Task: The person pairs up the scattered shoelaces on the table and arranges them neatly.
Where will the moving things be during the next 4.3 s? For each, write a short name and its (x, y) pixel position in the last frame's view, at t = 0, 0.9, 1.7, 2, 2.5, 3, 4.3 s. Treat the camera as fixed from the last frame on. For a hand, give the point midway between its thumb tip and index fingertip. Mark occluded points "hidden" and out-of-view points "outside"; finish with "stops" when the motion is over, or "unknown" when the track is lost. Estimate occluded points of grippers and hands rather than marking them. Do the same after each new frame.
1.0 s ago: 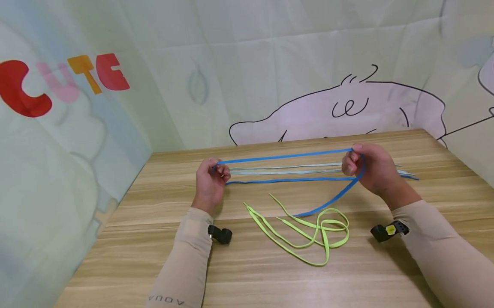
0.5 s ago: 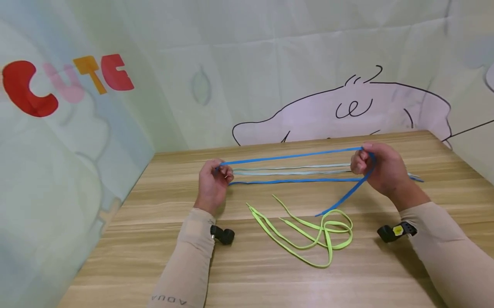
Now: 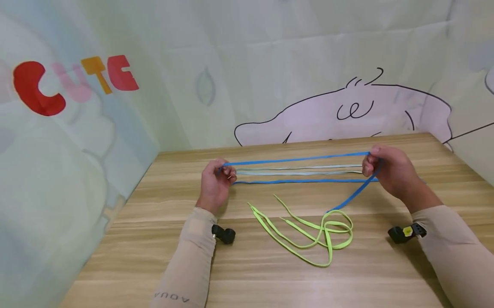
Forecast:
blue shoelace: (321, 157) (331, 156) (321, 155) (320, 158) (319, 161) (319, 166) (317, 180)
left hand: (214, 165) (218, 166) (215, 166) (212, 167) (213, 167) (219, 171) (217, 175)
right hand: (361, 157) (384, 153) unknown

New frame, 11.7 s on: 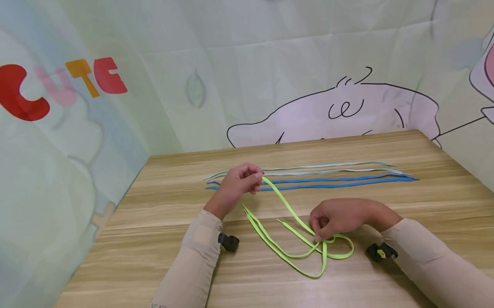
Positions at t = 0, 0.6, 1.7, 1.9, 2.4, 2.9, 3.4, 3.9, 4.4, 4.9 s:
neon green shoelace: (311, 231) (315, 230) (328, 186) (329, 181) (328, 179) (327, 175) (328, 169) stops
left hand: (254, 174) (243, 166) (228, 164) (229, 168) (228, 169) (230, 170) (226, 169) (223, 168) (222, 170) (217, 173)
right hand: (308, 236) (311, 234) (321, 190) (327, 185) (339, 183) (348, 177) (355, 169) (366, 165) (378, 161) (387, 162)

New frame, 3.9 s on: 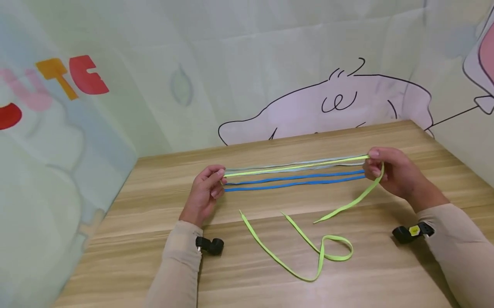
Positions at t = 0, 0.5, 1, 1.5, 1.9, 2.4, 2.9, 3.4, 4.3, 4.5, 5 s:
neon green shoelace: (324, 163) (322, 161) (323, 164) (319, 174) (316, 184) (315, 189) stops
left hand: (215, 169) (214, 171) (209, 174) (207, 181) (204, 184) (201, 188) (202, 190) (202, 190) (198, 183) (201, 183) (224, 181)
right hand: (362, 161) (373, 157) (383, 157) (371, 168) (367, 178) (371, 176) (375, 174) (377, 177) (384, 170) (385, 166) (367, 164)

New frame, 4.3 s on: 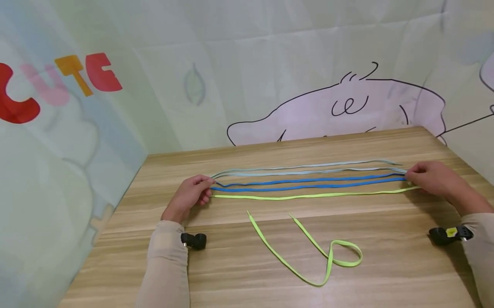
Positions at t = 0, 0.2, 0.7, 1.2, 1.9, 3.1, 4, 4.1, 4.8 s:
neon green shoelace: (331, 253) (331, 253) (331, 253) (331, 253) (331, 253) (323, 240) (333, 218) (337, 214) (344, 182)
left hand: (206, 182) (209, 182) (233, 181) (273, 206) (285, 227) (295, 211) (266, 187) (262, 186) (241, 184)
right hand: (395, 176) (396, 171) (377, 169) (353, 173) (333, 184) (299, 219) (318, 208) (320, 204) (337, 188)

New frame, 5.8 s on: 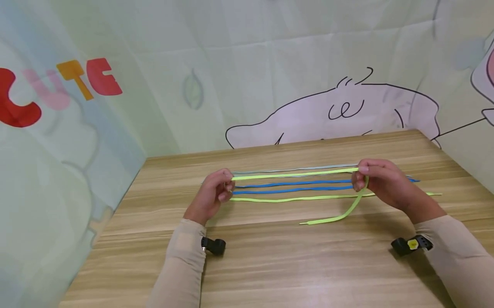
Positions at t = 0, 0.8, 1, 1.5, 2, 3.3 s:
neon green shoelace: (333, 172) (327, 170) (324, 170) (320, 174) (319, 180) (319, 207)
left hand: (221, 180) (213, 182) (211, 182) (203, 185) (204, 190) (205, 212)
right hand: (350, 176) (358, 172) (361, 172) (369, 172) (372, 176) (370, 197)

